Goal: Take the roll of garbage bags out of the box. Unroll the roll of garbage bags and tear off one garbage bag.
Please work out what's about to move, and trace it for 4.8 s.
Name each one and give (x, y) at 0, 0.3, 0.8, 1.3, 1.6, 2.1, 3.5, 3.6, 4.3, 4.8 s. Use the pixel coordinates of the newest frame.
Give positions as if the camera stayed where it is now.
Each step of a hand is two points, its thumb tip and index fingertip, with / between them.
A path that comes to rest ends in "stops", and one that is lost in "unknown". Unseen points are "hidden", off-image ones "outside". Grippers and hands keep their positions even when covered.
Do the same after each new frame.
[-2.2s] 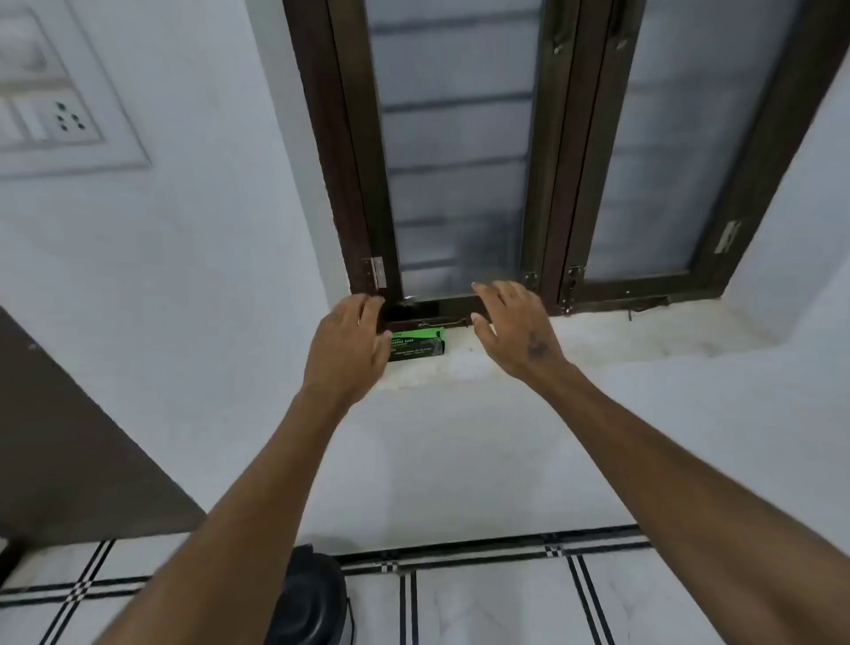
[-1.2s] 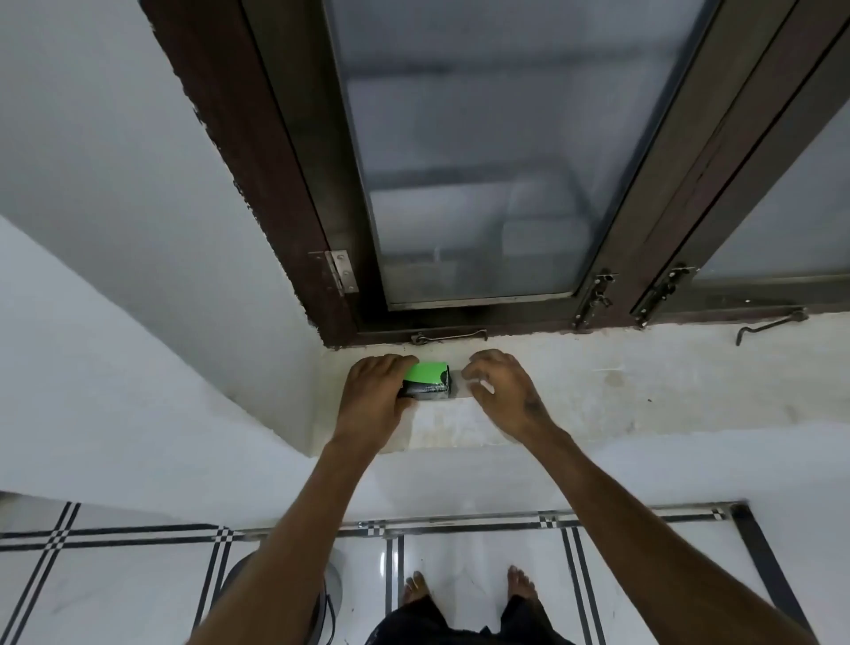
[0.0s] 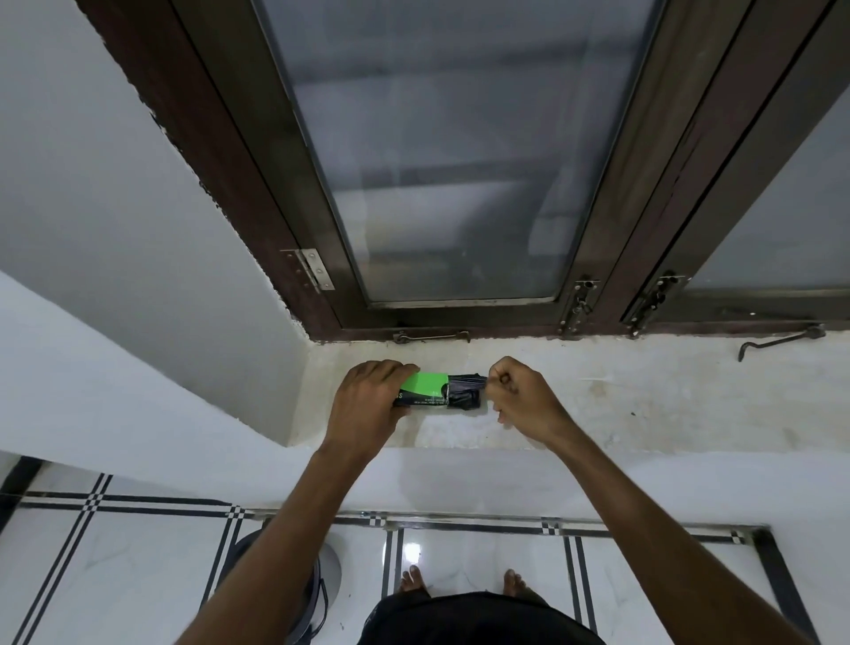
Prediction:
green and black garbage bag box: (405, 388) (388, 391) (359, 387) (346, 391) stops
roll of black garbage bags: (460, 391) (464, 394) (476, 385) (527, 394) (522, 388) (515, 381) (491, 396) (482, 396) (423, 400) (429, 398)
single black garbage bag: hidden hidden hidden hidden (562, 380) (599, 379) (672, 402) (669, 405) (636, 403) (653, 412)
left hand: (404, 420)/(411, 375) (392, 425)/(394, 379) (365, 416)/(363, 369) (506, 407)/(508, 396) (511, 369)/(528, 387) (545, 371)/(533, 375) (516, 379)/(507, 385) (506, 376)/(497, 384) (434, 372)/(438, 382) (452, 374)/(450, 380)
right hand: (494, 387)/(494, 392) (511, 384)/(513, 383) (479, 405)/(485, 382) (531, 390)/(540, 389) (567, 377)/(551, 384) (654, 373)/(639, 367) (584, 414)/(590, 374) (593, 412)/(600, 372) (605, 407)/(608, 375) (458, 397)/(459, 367)

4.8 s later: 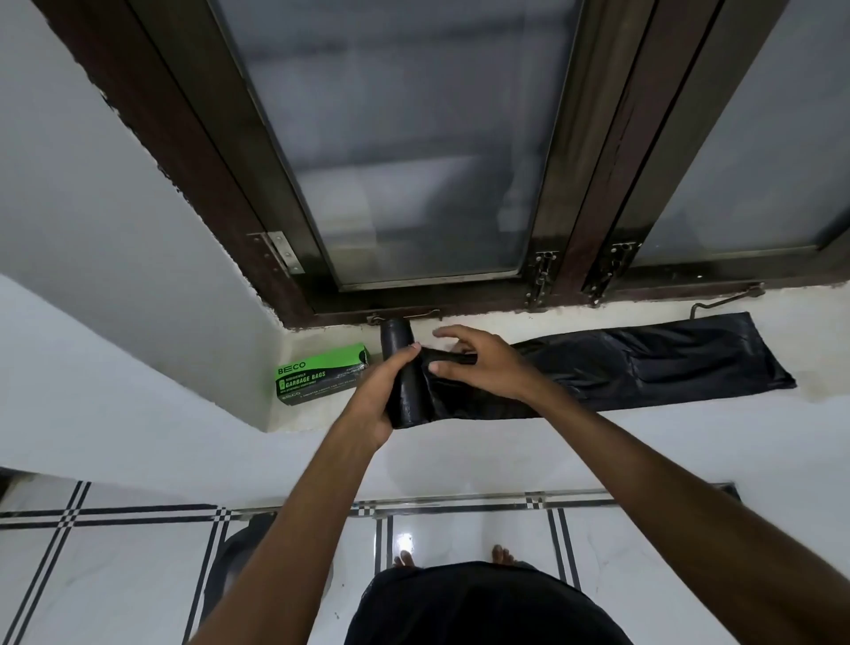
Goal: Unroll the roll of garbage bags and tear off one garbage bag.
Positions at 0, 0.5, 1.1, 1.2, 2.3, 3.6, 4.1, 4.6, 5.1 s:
roll of black garbage bags: (404, 372) (464, 372) (473, 363) (473, 365) (475, 363) (462, 370) (449, 356) (466, 353) (468, 354)
single black garbage bag: (611, 368) (640, 363) stops
left hand: (424, 347)/(423, 355) (486, 352)/(488, 358) (493, 345)/(493, 351) (494, 347)/(492, 351) (496, 348)/(494, 343) (479, 350)/(477, 352) (466, 334)/(462, 339) (481, 330)/(475, 335) (484, 329)/(478, 336)
right hand: (430, 368)/(432, 341) (494, 355)/(506, 364) (507, 340)/(516, 345) (511, 344)/(520, 345) (518, 337)/(526, 349) (502, 369)/(500, 365) (489, 340)/(496, 345) (495, 331)/(500, 335) (499, 328)/(506, 334)

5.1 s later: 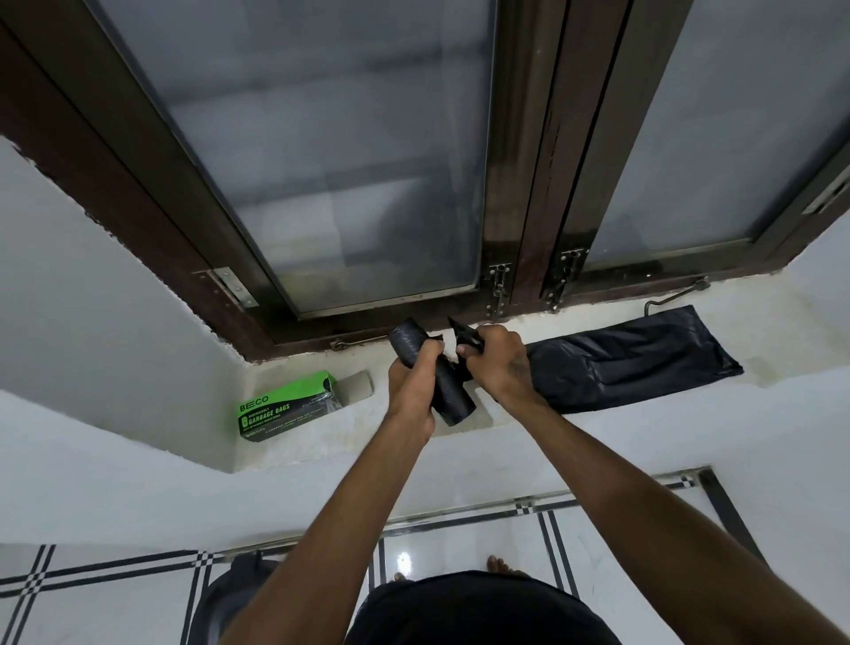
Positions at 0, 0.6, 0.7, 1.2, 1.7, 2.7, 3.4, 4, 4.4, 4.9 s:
roll of black garbage bags: (432, 372) (429, 368) (419, 369) (406, 369) (405, 364) (429, 363) (427, 364) (432, 362) (429, 362) (406, 361)
left hand: (445, 346)/(440, 353) (439, 341)/(434, 348) (429, 340)/(428, 349) (416, 343)/(413, 351) (410, 339)/(406, 344) (439, 332)/(439, 342) (438, 335)/(437, 342) (445, 333)/(441, 342) (443, 332)/(439, 340) (418, 328)/(415, 338)
right hand: (462, 343)/(470, 348) (466, 339)/(470, 344) (465, 339)/(468, 351) (447, 349)/(451, 350) (458, 338)/(451, 333) (459, 336)/(467, 348) (462, 335)/(468, 345) (466, 337)/(469, 348) (465, 334)/(468, 343) (466, 326)/(465, 345)

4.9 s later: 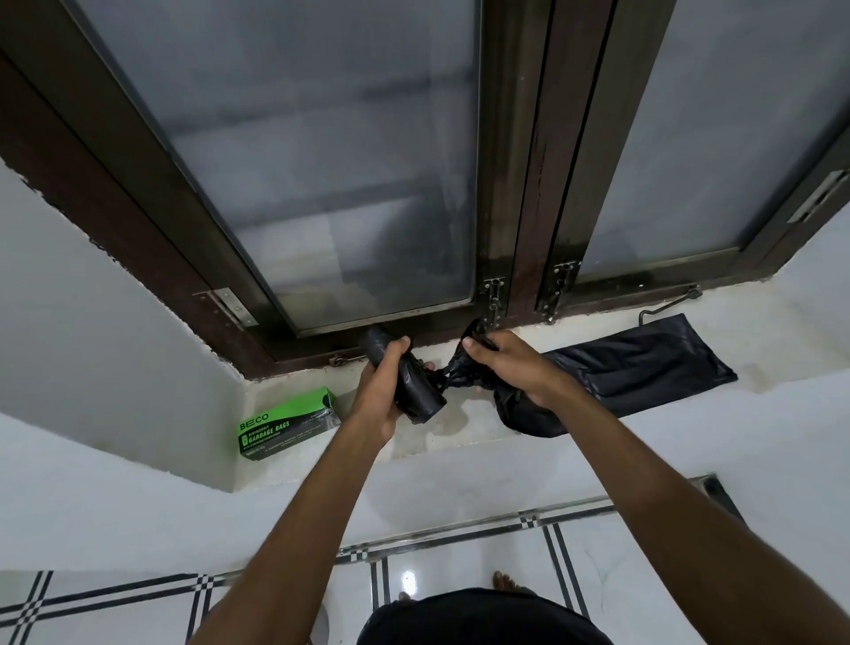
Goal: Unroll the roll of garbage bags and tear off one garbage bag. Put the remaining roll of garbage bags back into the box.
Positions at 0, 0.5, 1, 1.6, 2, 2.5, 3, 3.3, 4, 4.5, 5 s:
green and black garbage bag box: (288, 423) (288, 423) (288, 423) (288, 423) (288, 423) (288, 423) (288, 423) (290, 420) (295, 414) (296, 411) (323, 406)
roll of black garbage bags: (404, 375) (409, 373) (422, 375) (381, 371) (387, 395) (364, 389) (288, 418) (295, 413) (360, 385) stops
single black garbage bag: (598, 376) (599, 377) (602, 377) (615, 373) (597, 378) (551, 388) stops
left hand: (415, 343)/(412, 352) (421, 342)/(418, 354) (432, 344)/(429, 355) (399, 337)/(393, 350) (406, 363)/(397, 376) (371, 353)/(376, 362) (279, 382)/(296, 383) (273, 393)/(275, 387) (311, 429)/(302, 391) (320, 429)/(302, 392) (349, 425)/(331, 381)
right hand: (463, 339)/(462, 358) (452, 360)/(460, 365) (458, 354)/(461, 362) (493, 338)/(498, 346) (447, 355)/(453, 337) (432, 357)/(421, 358) (321, 419)/(342, 390) (323, 415)/(325, 395) (381, 374)/(384, 348) (381, 380)/(380, 354) (349, 397)/(344, 367)

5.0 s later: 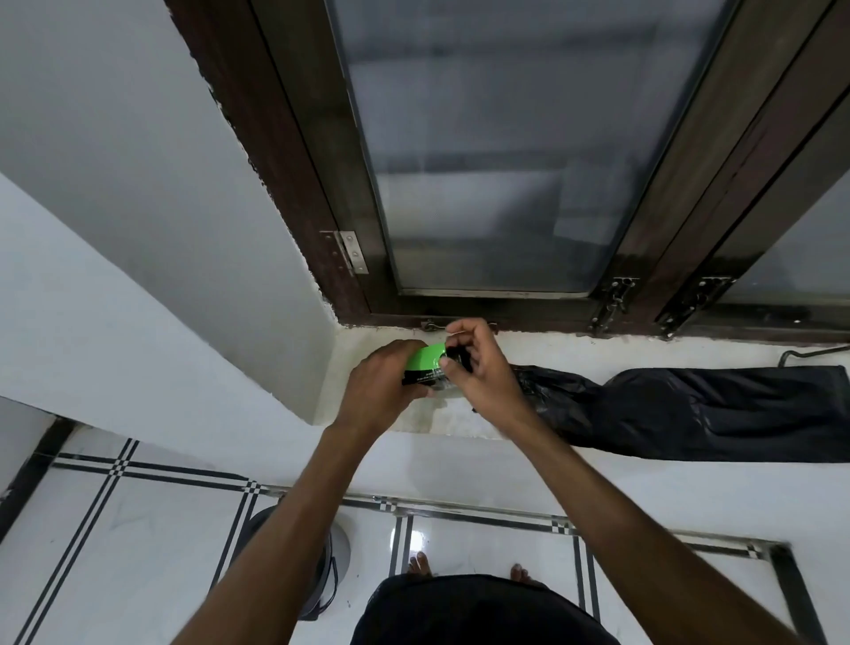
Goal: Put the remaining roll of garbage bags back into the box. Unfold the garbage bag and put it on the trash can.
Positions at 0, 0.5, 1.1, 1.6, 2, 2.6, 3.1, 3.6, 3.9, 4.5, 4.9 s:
green and black garbage bag box: (409, 367) (395, 362) (386, 365) (394, 366) (399, 373) (405, 374) (399, 379) (393, 378) (389, 372) stops
roll of black garbage bags: (456, 359) (427, 353) (416, 356) hidden hidden hidden hidden hidden hidden hidden hidden
single black garbage bag: (680, 414) (680, 414) (680, 414) (680, 414) (680, 414) (680, 414) (680, 414) (680, 414) (680, 414) (695, 414) (738, 421)
left hand: (435, 393)/(425, 346) (413, 382)/(395, 339) (400, 389)/(385, 342) (409, 391)/(396, 342) (414, 394)/(408, 354) (417, 399)/(414, 358) (418, 407)/(420, 364) (415, 406)/(419, 362) (403, 396)/(415, 353) (510, 453)/(514, 402) (566, 428)/(562, 416)
right hand: (443, 367)/(445, 336) (457, 359)/(447, 332) (422, 350)/(430, 338) (427, 357)/(432, 342) (433, 365)/(436, 357) (439, 374)/(435, 354) (443, 382)/(438, 361) (450, 376)/(448, 359) (447, 378)/(443, 347) (599, 403)/(594, 381) (657, 453)/(652, 438)

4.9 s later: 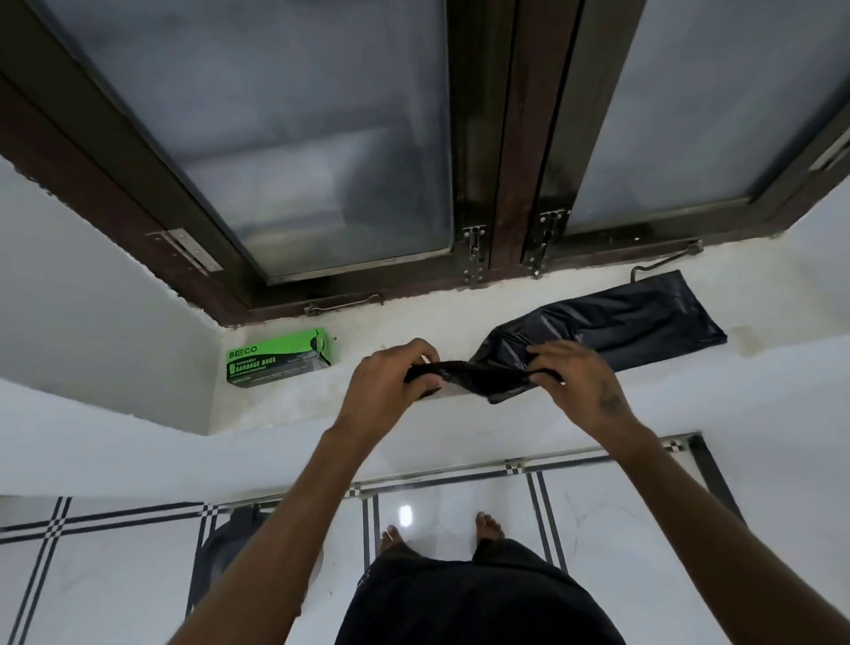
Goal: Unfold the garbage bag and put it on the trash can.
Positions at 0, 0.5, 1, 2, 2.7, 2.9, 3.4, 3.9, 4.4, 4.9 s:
single black garbage bag: (578, 338) (558, 359) (435, 555) outside outside outside outside outside outside outside
left hand: (441, 379)/(435, 369) (364, 413)/(375, 405) (238, 556)/(222, 544) outside outside outside outside outside outside outside
right hand: (537, 382)/(531, 370) (536, 364)/(529, 357) (413, 542)/(436, 553) outside outside outside outside outside outside outside

